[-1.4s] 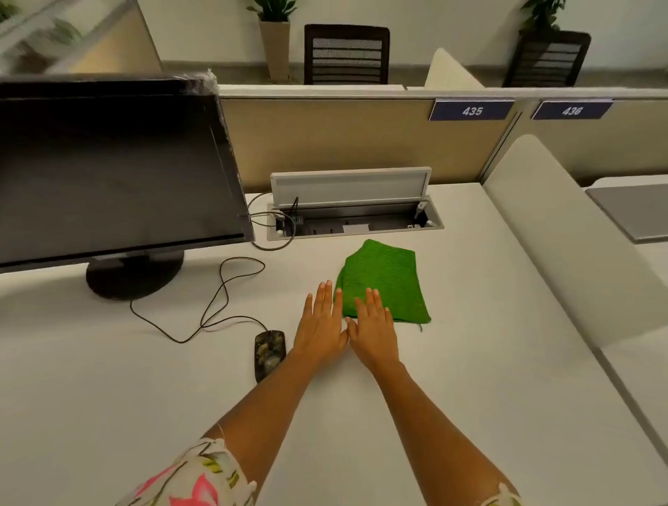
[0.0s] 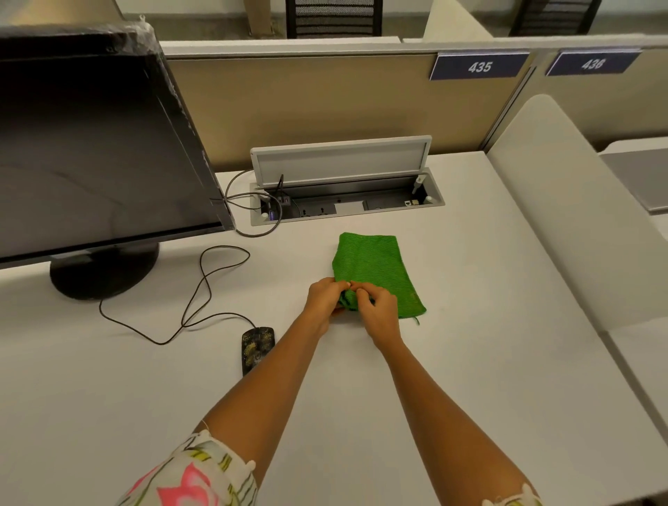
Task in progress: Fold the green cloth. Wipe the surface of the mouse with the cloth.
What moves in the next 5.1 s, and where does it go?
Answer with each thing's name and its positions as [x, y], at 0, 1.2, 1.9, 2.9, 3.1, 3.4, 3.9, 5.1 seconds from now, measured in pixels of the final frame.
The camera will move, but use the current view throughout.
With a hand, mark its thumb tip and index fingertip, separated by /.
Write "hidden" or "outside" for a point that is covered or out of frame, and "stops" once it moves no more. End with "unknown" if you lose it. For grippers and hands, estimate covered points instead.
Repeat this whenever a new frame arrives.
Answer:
green cloth: [376, 273] [328, 277] [282, 270] [280, 306] [280, 305] [277, 314] [283, 303] [256, 316]
black wired mouse: [258, 349] [258, 349] [258, 349] [258, 349] [258, 349] [260, 363] [259, 357] [254, 366]
left hand: [349, 287]/[351, 286] [310, 232]/[334, 216] [260, 400]/[220, 368] [267, 385]/[235, 360] stops
right hand: [360, 291]/[342, 288] [323, 248]/[330, 234] [286, 286]/[288, 274] [264, 337]/[262, 326] [265, 336]/[261, 326] [268, 353]/[262, 341] [281, 320]/[277, 312] [237, 335]/[242, 328]

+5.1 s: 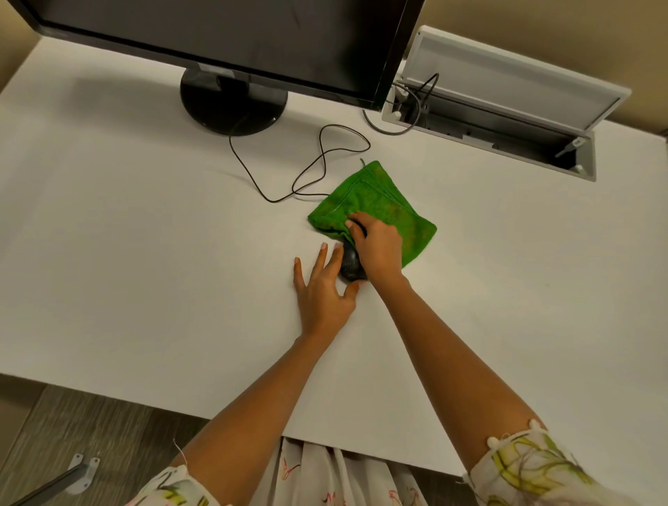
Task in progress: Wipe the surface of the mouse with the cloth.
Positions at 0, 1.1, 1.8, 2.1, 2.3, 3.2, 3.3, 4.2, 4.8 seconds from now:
green cloth: [374, 211] [371, 208] [407, 230] [395, 269] [379, 282] [381, 283] [380, 287] [395, 292] [385, 301]
black wired mouse: [353, 258] [355, 258] [358, 253] [358, 253] [357, 233] hidden hidden [362, 245] [363, 245]
left hand: [358, 279]/[337, 245] [358, 283]/[338, 249] [342, 266]/[333, 238] [332, 226]/[346, 206] [347, 228]/[366, 217] [349, 235]/[367, 226] [349, 237]/[365, 224] [346, 249]/[361, 221] [349, 250]/[363, 219]
right hand: [349, 221]/[352, 217] [354, 217]/[350, 216] [418, 231]/[417, 222] [398, 278]/[396, 270] [372, 279]/[378, 265] [342, 272]/[349, 249] [347, 270]/[353, 248] [378, 269]/[386, 258] [361, 261]/[370, 255]

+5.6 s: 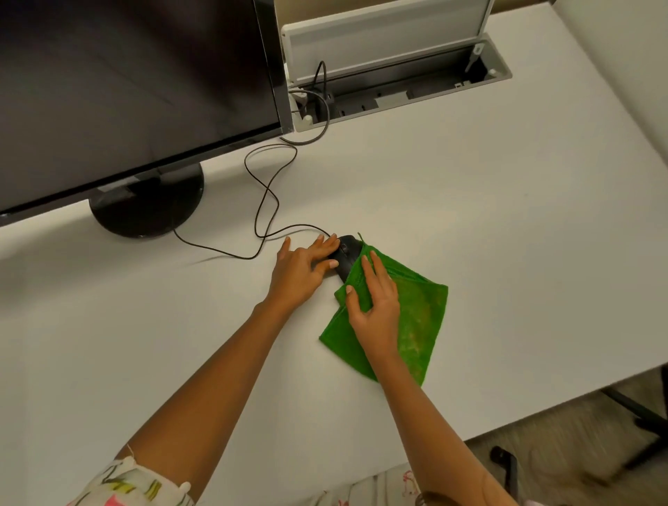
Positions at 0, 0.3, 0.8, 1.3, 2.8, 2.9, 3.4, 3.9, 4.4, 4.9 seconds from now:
green cloth: [388, 313] [384, 310] [384, 311] [389, 294] [399, 342] [407, 347] [462, 294] [383, 225] [376, 226] [377, 228]
black wired mouse: [350, 258] [347, 255] [348, 256] [346, 250] [356, 264] [355, 263] [357, 267] [356, 276] [348, 279] [349, 279]
left hand: [333, 260]/[335, 237] [334, 259]/[337, 238] [333, 259]/[336, 238] [330, 259]/[336, 237] [336, 262]/[335, 238] [334, 262]/[331, 236] [388, 283]/[338, 265] [393, 311]/[357, 281] [414, 311]/[358, 282] [419, 313]/[356, 282]
right hand: [348, 286]/[366, 256] [349, 271]/[362, 255] [342, 281]/[365, 255] [367, 250]/[371, 257] [380, 331]/[360, 308] [397, 328]/[380, 301] [462, 252]/[454, 240] [364, 249]/[343, 243] [344, 261]/[330, 252] [346, 258]/[329, 250]

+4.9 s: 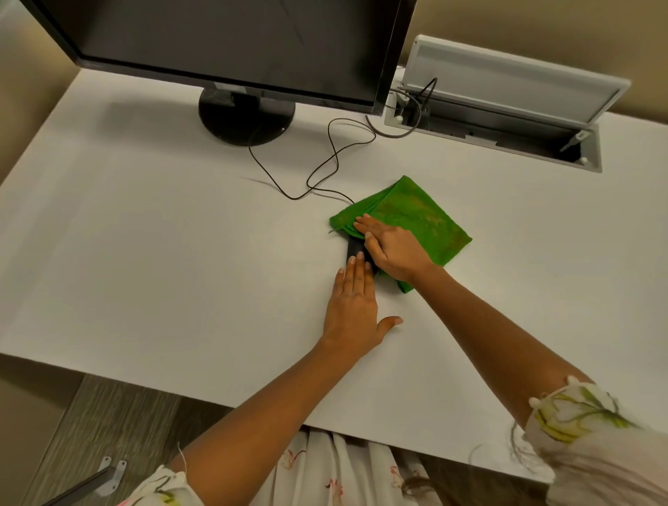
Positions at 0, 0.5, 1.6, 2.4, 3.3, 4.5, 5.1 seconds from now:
green cloth: [405, 225] [424, 251] [410, 224] [429, 247] [441, 276] [406, 270] [412, 281]
left hand: [401, 312]/[363, 258] [401, 312]/[365, 258] [391, 306]/[367, 259] [387, 305]/[366, 259] [337, 270]/[342, 237] [341, 256]/[353, 233] [346, 263]/[351, 233]
right hand: [366, 235]/[356, 224] [381, 249]/[376, 230] [377, 241]/[357, 216] [391, 261]/[382, 227] [430, 274]/[426, 254] [348, 271]/[356, 247] [371, 292]/[367, 264]

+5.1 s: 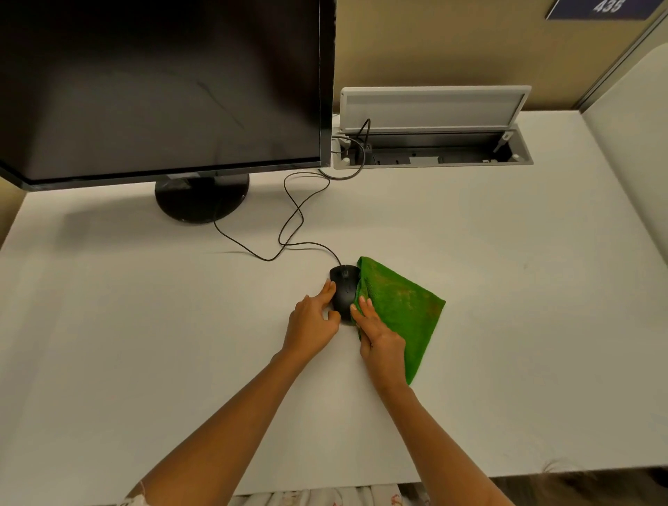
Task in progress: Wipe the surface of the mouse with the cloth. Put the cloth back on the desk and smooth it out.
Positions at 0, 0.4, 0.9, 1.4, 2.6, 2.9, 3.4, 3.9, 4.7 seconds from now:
green cloth: [400, 311] [408, 308] [381, 276] [403, 274] [439, 263] [447, 228] [439, 206] stops
left hand: [334, 310]/[331, 280] [355, 338]/[342, 296] [354, 343]/[349, 307] [359, 346]/[348, 304] [422, 227]/[415, 228] [424, 218]/[408, 211] [415, 200]/[393, 176] [415, 213]/[404, 182] [432, 217]/[420, 189]
right hand: [365, 331]/[355, 306] [388, 298]/[379, 281] [336, 280]/[331, 272] [374, 270]/[361, 257] [462, 253]/[458, 246] [471, 198]/[469, 196] [457, 191]/[475, 176] [458, 183]/[474, 190] [462, 183]/[480, 170]

